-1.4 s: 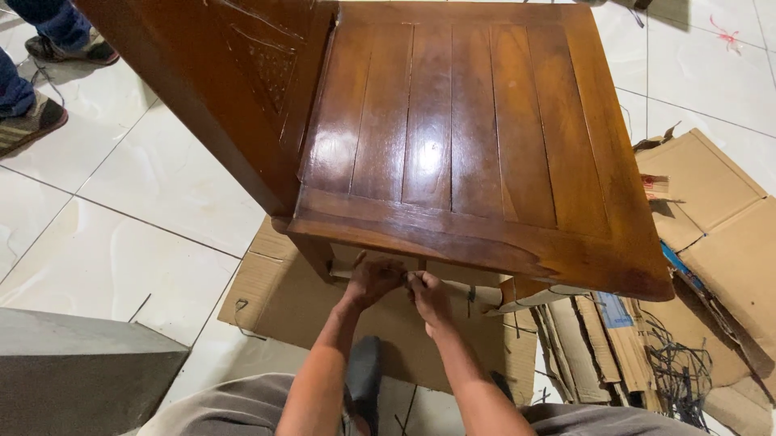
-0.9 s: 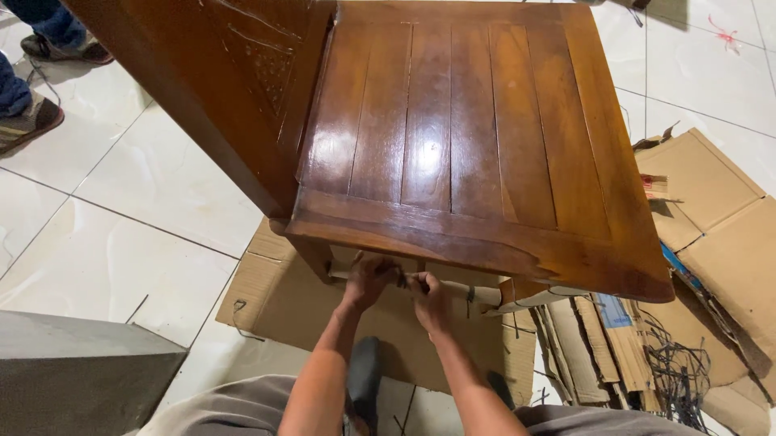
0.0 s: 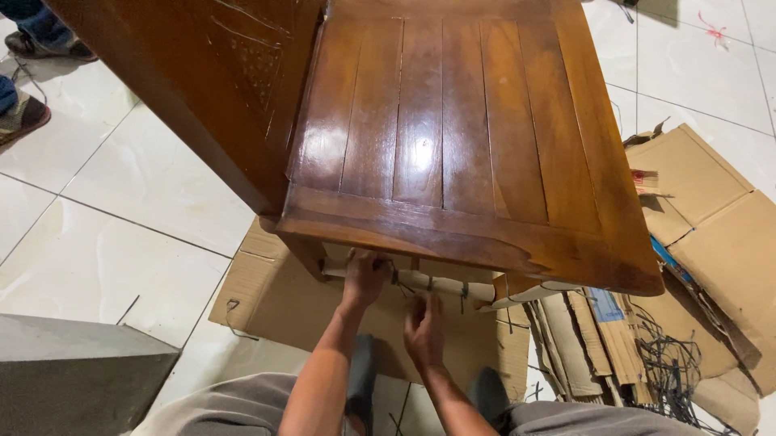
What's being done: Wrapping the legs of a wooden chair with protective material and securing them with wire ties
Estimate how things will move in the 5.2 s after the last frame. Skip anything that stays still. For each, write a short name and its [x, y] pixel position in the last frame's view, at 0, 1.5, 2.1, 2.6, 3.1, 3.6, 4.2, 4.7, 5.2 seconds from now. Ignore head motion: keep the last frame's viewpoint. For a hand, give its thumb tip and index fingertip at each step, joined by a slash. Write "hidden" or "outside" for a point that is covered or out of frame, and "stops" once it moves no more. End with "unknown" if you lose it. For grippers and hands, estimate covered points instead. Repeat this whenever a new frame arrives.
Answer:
right hand: [408, 306]/[415, 296] [405, 299]/[411, 291] [402, 297]/[404, 292] [406, 289]/[395, 298] [402, 296]/[403, 293] [403, 293]/[399, 295] [399, 279]/[398, 276] [398, 276]/[396, 278] [400, 277]/[399, 284]

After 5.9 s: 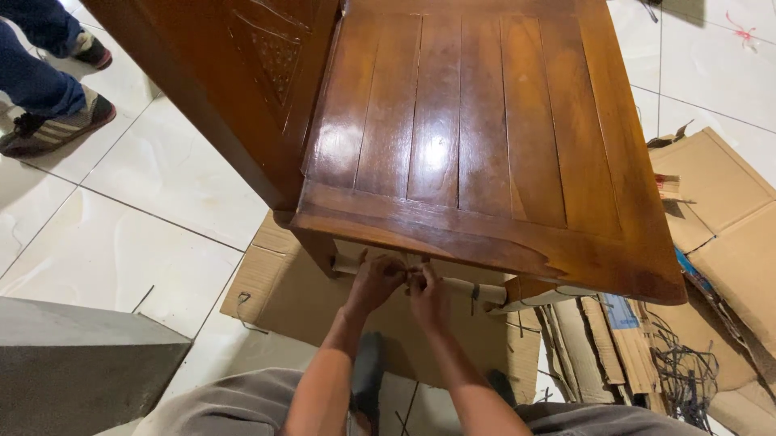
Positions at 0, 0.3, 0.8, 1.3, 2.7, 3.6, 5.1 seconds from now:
left hand: [406, 274]/[404, 272] [406, 274]/[403, 273] [403, 272]/[401, 268] [403, 274]/[406, 271] [405, 272]/[403, 275] [402, 270]/[403, 267] [424, 354]/[420, 351]
right hand: [412, 274]/[409, 275] [409, 276]/[409, 280] [410, 276]/[408, 277] [407, 277]/[406, 274] [408, 280]/[408, 277] [405, 297]/[410, 298] [431, 360]/[427, 361]

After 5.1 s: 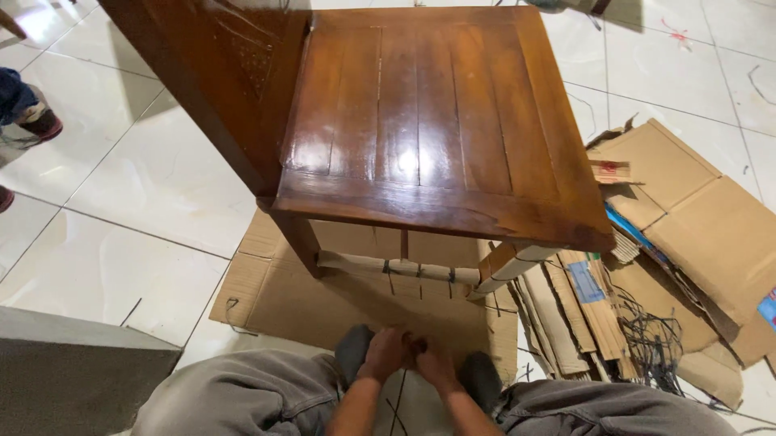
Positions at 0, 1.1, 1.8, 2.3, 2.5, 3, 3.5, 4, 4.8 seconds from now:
black tie strip: hidden hidden [522, 391] [502, 359] [486, 344] [450, 336] [410, 335] [375, 318] [354, 269]
left hand: [411, 341]/[408, 339] [503, 375]/[498, 377] [496, 377]/[488, 381] [507, 355]/[503, 353] [488, 345]/[485, 340] [438, 309]/[438, 315] [385, 305]/[383, 304] [346, 272]/[350, 260] [345, 262]/[345, 251]
right hand: [418, 346]/[415, 348] [498, 385]/[496, 378] [531, 400]/[531, 388] [502, 364]/[502, 358] [497, 356]/[496, 352] [457, 343]/[461, 346] [425, 348]/[417, 353] [391, 327]/[387, 338] [361, 271]/[356, 269]

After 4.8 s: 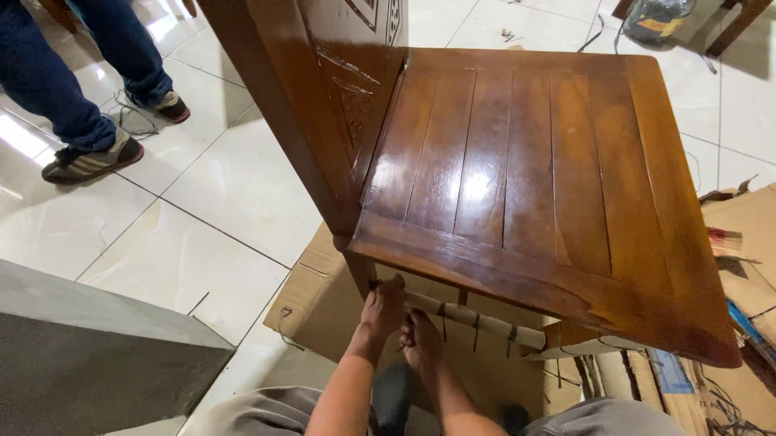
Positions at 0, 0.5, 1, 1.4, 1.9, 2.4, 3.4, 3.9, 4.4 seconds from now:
black tie strip: [406, 310] [408, 307] [407, 311] [405, 311] [401, 304] [406, 284] [415, 288] [407, 307] [407, 310]
left hand: [398, 301]/[401, 290] [404, 287]/[402, 286] [406, 285]/[398, 284] [400, 282]/[396, 278] [398, 288]/[399, 282] [401, 286]/[404, 284] stops
right hand: [413, 312]/[408, 309] [405, 310]/[405, 313] [401, 313]/[404, 320] [405, 310]/[401, 312] [402, 326]/[396, 321] [412, 270]/[413, 282] [441, 276]/[444, 283] [406, 324]/[406, 316] [402, 322]/[396, 315]

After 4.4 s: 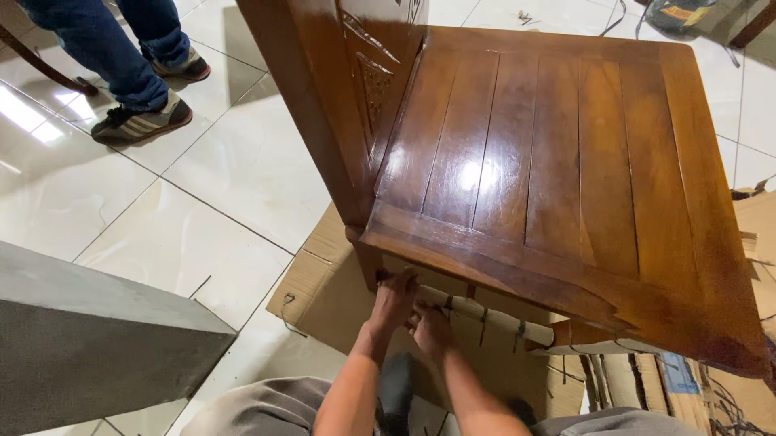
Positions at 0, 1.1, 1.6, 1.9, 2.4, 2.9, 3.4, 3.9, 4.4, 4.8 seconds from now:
left hand: [415, 283]/[417, 274] [407, 311]/[405, 304] [405, 314]/[403, 310] [409, 319]/[406, 312] [409, 324]/[405, 313] [416, 328]/[415, 326] [411, 312]/[409, 306] [412, 296]/[413, 291] stops
right hand: [410, 315]/[404, 308] [416, 331]/[414, 317] [416, 328]/[416, 318] [415, 308]/[421, 311] [417, 306]/[418, 313] [423, 300]/[417, 305] [419, 296]/[420, 300] [415, 304]/[418, 304] [422, 308]/[421, 305] [420, 301]/[425, 300]

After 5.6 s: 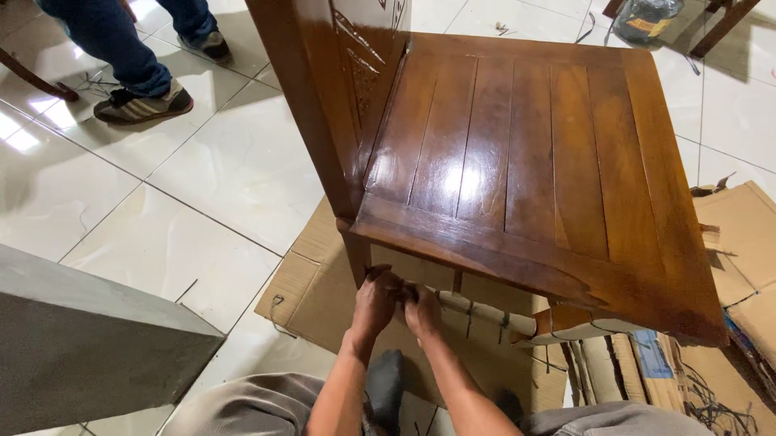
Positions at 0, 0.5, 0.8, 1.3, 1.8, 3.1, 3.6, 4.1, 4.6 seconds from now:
left hand: [399, 291]/[403, 284] [395, 282]/[398, 281] [390, 280]/[391, 278] [388, 277]/[390, 280] [387, 278]/[391, 278] [391, 286]/[399, 282] stops

